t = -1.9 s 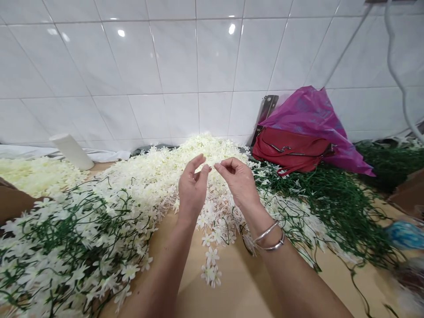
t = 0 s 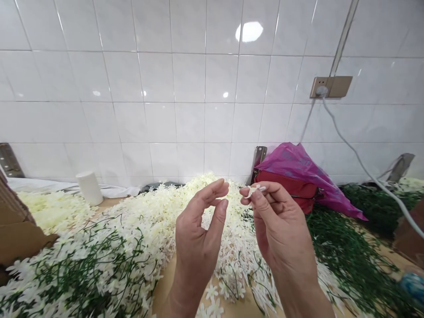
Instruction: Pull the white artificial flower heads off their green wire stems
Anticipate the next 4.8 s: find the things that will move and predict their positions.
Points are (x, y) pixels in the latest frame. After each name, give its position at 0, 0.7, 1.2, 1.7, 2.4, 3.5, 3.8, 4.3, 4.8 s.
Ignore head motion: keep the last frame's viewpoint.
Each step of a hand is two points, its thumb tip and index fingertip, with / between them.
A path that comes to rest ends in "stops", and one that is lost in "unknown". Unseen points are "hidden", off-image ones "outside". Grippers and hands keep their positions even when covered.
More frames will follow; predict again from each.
white flower head: (256, 190) (246, 256) (252, 263) (249, 268) (251, 269) (260, 258) (252, 264) (251, 264) (255, 263)
green wire stem: hidden hidden hidden hidden hidden (214, 268) (224, 276) (230, 295) outside
left hand: (223, 202)/(221, 183) (224, 241)/(226, 240) (212, 261)/(215, 255) (214, 261)/(216, 263) (205, 261)/(211, 247) (222, 250)/(220, 252) (230, 254)/(229, 258) (226, 265)/(231, 253) (220, 270)/(225, 256)
right hand: (249, 190)/(251, 190) (244, 254)/(245, 258) (252, 264)/(252, 266) (249, 268)/(248, 272) (251, 270)/(249, 273) (259, 260)/(260, 259) (251, 266)/(252, 264) (249, 265)/(251, 264) (252, 263)/(254, 261)

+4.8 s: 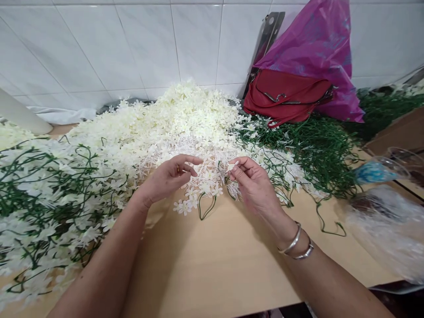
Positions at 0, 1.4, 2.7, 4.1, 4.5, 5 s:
white flower head: (232, 166) (196, 162) (205, 175) (225, 171) (231, 167) (227, 171)
green wire stem: (206, 208) (206, 206) (220, 183) (214, 194) (213, 181) (208, 184)
left hand: (194, 176)/(201, 165) (199, 164)/(198, 164) (209, 175)/(208, 170) (208, 182)/(210, 186) (205, 174)/(206, 176) (216, 174)/(211, 174)
right hand: (228, 166)/(231, 165) (209, 183)/(214, 187) (224, 173)/(224, 174) (222, 170)/(225, 169) (225, 169)/(230, 167) (223, 172)/(226, 170)

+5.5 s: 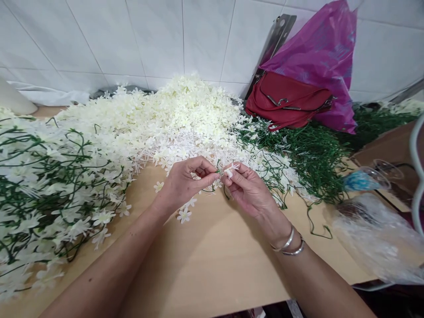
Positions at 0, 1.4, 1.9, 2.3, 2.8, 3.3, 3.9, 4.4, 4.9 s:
white flower head: (230, 170) (221, 175) (218, 178) (218, 179) (220, 180) (221, 179) (220, 183) (221, 179) (219, 183)
green wire stem: (212, 183) (210, 191) (205, 195) (206, 196) (207, 196) (209, 194) stops
left hand: (218, 175)/(215, 177) (220, 182)/(217, 181) (216, 183)/(214, 186) (215, 184)/(214, 188) (217, 184)/(215, 187) (214, 184)/(214, 187) stops
right hand: (228, 171)/(231, 170) (217, 177)/(222, 176) (214, 180)/(221, 179) (214, 181)/(220, 182) (217, 181)/(222, 180) (217, 180)/(220, 181) (216, 183)/(221, 184) (218, 182)/(219, 180) (216, 184)/(220, 185)

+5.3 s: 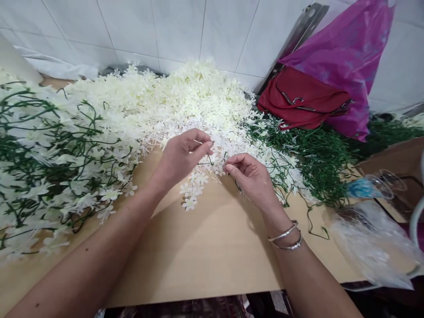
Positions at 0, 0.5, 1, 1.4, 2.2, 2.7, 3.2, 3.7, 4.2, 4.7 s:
white flower head: (215, 144) (204, 226) (206, 178) (190, 196) hidden hidden hidden hidden hidden (188, 181)
green wire stem: (206, 156) (183, 244) (201, 200) (183, 218) hidden hidden hidden hidden hidden (177, 198)
white flower head: hidden hidden hidden hidden (202, 174) (207, 176) (210, 174) (208, 174) (212, 177) (219, 174)
left hand: (214, 147)/(211, 149) (198, 222)/(198, 225) (207, 187)/(202, 188) (190, 203)/(195, 185) (202, 170)/(199, 175) (209, 171)/(209, 179) (209, 170)/(208, 177) (207, 173)/(207, 178) (207, 178)/(211, 179) (179, 160)/(182, 158)
right hand: (224, 168)/(227, 166) (220, 180)/(217, 185) (234, 166)/(232, 164) (226, 170)/(216, 166) (217, 170)/(221, 169) (215, 179)/(211, 183) (214, 178)/(217, 180) (212, 176)/(217, 180) (215, 175)/(211, 171) (218, 172)/(219, 172)

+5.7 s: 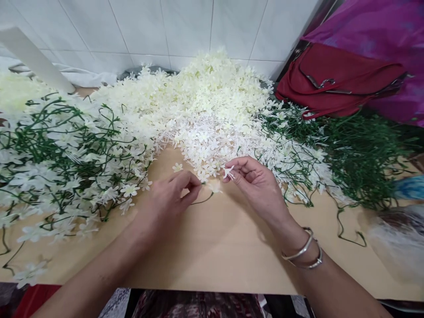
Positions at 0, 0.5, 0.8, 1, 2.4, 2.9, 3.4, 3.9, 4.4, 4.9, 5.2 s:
white flower head: (215, 187) (213, 202) (216, 207) (217, 207) (217, 199) (218, 201) hidden hidden hidden hidden hidden
green wire stem: (203, 199) (201, 205) (203, 207) (204, 208) (205, 203) (205, 204) hidden hidden hidden hidden hidden
white flower head: (229, 172) (217, 191) (216, 194) (215, 194) (214, 189) (214, 190) hidden hidden hidden hidden hidden
white flower head: (178, 167) (178, 167) (178, 167) (178, 167) (178, 167) (178, 167) (178, 167) (184, 163) (219, 188) (213, 161) (215, 158)
left hand: (197, 185)/(196, 189) (204, 190)/(207, 189) (207, 194)/(208, 194) (208, 195)/(208, 196) (205, 191)/(206, 190) (207, 191)/(209, 193) (163, 149)/(166, 123) (182, 168)/(183, 171) (216, 189)/(214, 190) (215, 152)/(208, 154) (217, 151)/(213, 154)
right hand: (227, 171)/(226, 168) (214, 188)/(215, 190) (212, 193)/(218, 194) (211, 195)/(216, 194) (211, 187)/(212, 185) (211, 189)/(213, 187) (214, 183)/(214, 180) (211, 188)/(211, 187) (224, 163)/(223, 166) (236, 154)/(235, 159) (231, 159)/(230, 162)

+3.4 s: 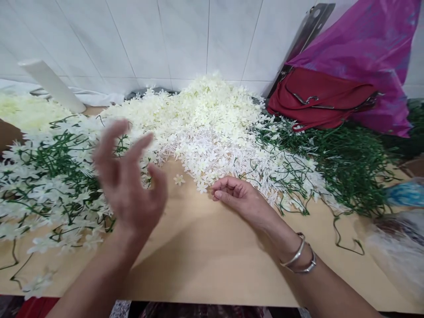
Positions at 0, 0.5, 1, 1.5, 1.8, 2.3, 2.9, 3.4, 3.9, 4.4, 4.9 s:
white flower head: (179, 179) (185, 174) (218, 198) (212, 172) (214, 169) (220, 171) (223, 172) (217, 168) (224, 169) stops
left hand: (166, 163)/(170, 140) (184, 179)/(184, 182) (215, 198)/(214, 200) (214, 164)/(208, 166) (215, 163)/(211, 166) (219, 172)/(219, 169) (221, 175)/(219, 173) (218, 170)/(212, 169) (221, 175)/(219, 172) stops
right hand: (213, 193)/(213, 190) (210, 197)/(210, 196) (222, 173)/(221, 176) (233, 165)/(232, 170) (228, 170)/(228, 173) (220, 176)/(226, 180) (221, 171)/(225, 175) (220, 174)/(223, 170) (225, 171)/(226, 167) (228, 170)/(228, 176) (227, 170)/(229, 175)

